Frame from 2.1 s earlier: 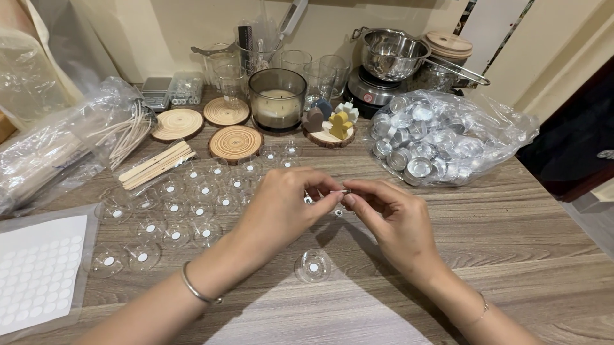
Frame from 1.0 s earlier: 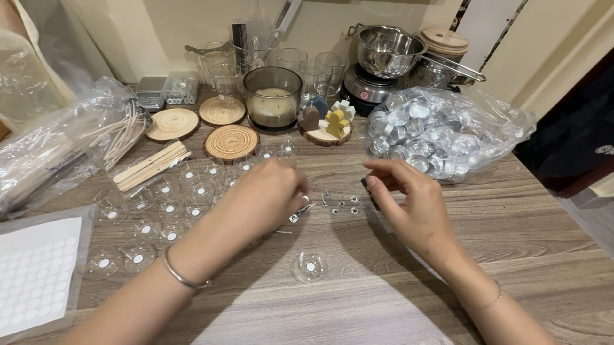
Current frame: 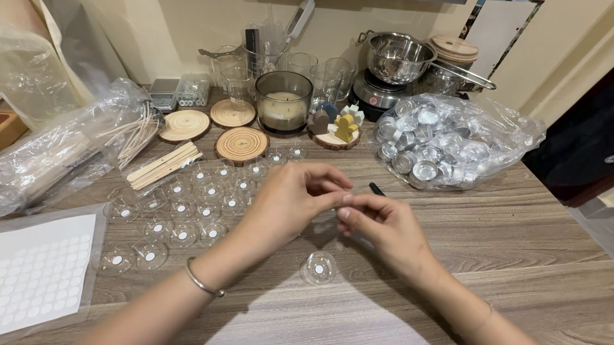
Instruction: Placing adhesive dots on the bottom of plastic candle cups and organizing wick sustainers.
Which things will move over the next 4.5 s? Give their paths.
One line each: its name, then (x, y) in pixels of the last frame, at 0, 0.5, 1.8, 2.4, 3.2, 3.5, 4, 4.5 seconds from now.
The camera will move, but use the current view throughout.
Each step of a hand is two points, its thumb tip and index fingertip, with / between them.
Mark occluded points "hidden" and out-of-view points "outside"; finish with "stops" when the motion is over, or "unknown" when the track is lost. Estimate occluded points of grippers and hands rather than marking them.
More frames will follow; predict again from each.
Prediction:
short candle wick with metal sustainer: (345, 199) (356, 191) (349, 191) (350, 189) (354, 215) (358, 214) hidden hidden
short candle wick with metal sustainer: hidden hidden hidden hidden (298, 223) (315, 216) (350, 203) (350, 196)
left hand: (345, 197)/(347, 185) (352, 206)/(350, 192) (344, 197)/(347, 187) (343, 197)/(347, 183) (295, 204)/(294, 205) (296, 209)/(287, 210) (347, 211)/(346, 208) (347, 204)/(346, 187)
right hand: (346, 215)/(338, 207) (361, 194)/(349, 194) (360, 198)/(354, 191) (366, 193)/(359, 186) (362, 220)/(360, 207) (361, 212)/(365, 201) (356, 208)/(351, 200) (360, 201)/(360, 194)

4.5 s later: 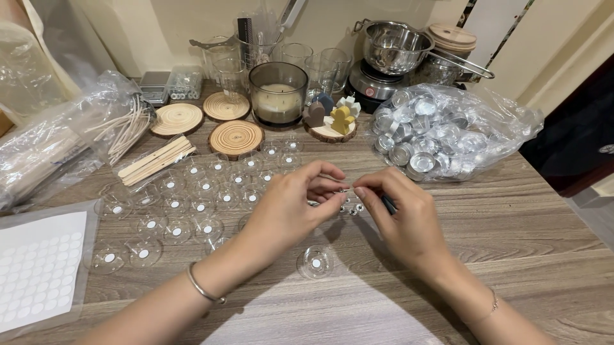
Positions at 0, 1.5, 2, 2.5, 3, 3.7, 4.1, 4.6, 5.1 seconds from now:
short candle wick with metal sustainer: hidden hidden hidden hidden (315, 201) (345, 194) (347, 192) (347, 191) (362, 184)
left hand: (343, 197)/(343, 180) (313, 212)/(308, 195) (307, 204)/(307, 196) (329, 202)/(326, 198) (308, 202)/(307, 192) (343, 204)/(341, 191) (342, 204)/(343, 190) (343, 205)/(342, 182) (308, 203)/(312, 192)
right hand: (357, 194)/(356, 187) (354, 190)/(356, 182) (375, 181)/(374, 173) (344, 211)/(343, 194) (354, 201)/(354, 195) (355, 198)/(347, 205) (356, 192)/(351, 194) (358, 194)/(354, 189) (373, 181)/(375, 173)

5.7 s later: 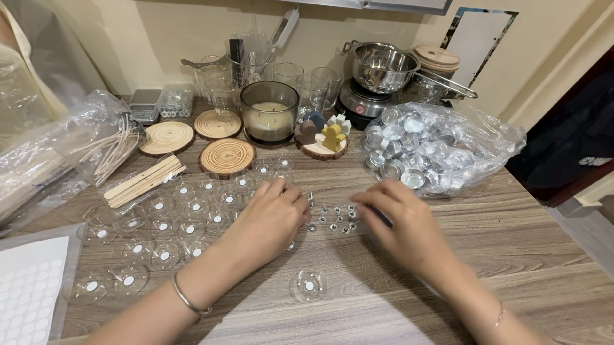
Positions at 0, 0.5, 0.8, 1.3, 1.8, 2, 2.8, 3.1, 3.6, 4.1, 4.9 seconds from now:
short candle wick with metal sustainer: hidden hidden (328, 212) (335, 211) (337, 208) (339, 207) (357, 225) (356, 224) hidden hidden hidden
short candle wick with metal sustainer: (291, 245) (291, 245) (291, 245) (291, 245) (291, 245) (291, 245) (291, 245) (291, 245) (291, 242) (325, 219) (343, 211)
left hand: (304, 220)/(301, 209) (311, 225)/(303, 219) (326, 213)/(329, 214) (328, 212)/(336, 220) (336, 220)/(332, 209) (335, 218)/(333, 211) (288, 231)/(288, 229) (285, 228)/(287, 222) (287, 247)/(292, 232) (318, 220)/(322, 219) (340, 220)/(341, 207)
right hand: (358, 209)/(354, 198) (346, 219)/(342, 205) (338, 232)/(334, 211) (350, 218)/(346, 207) (348, 217)/(346, 207) (349, 213)/(348, 205) (363, 222)/(365, 214) (361, 218)/(363, 209) (352, 221)/(350, 208) (333, 233)/(326, 220) (346, 223)/(345, 214)

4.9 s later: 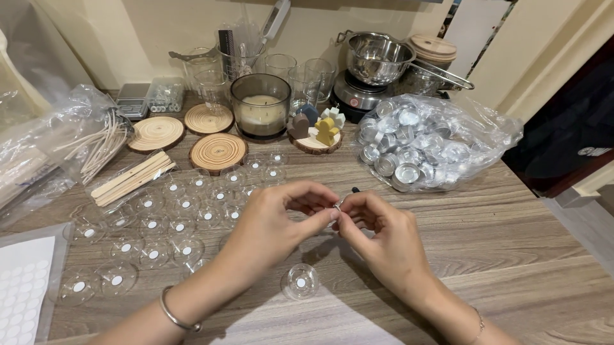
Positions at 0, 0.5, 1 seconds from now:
short candle wick with metal sustainer: (337, 207) (338, 207) (348, 183)
left hand: (334, 216)/(336, 203) (332, 215)/(333, 200) (322, 219)/(316, 202)
right hand: (341, 219)/(340, 210) (348, 213)/(346, 202) (361, 189)/(356, 183)

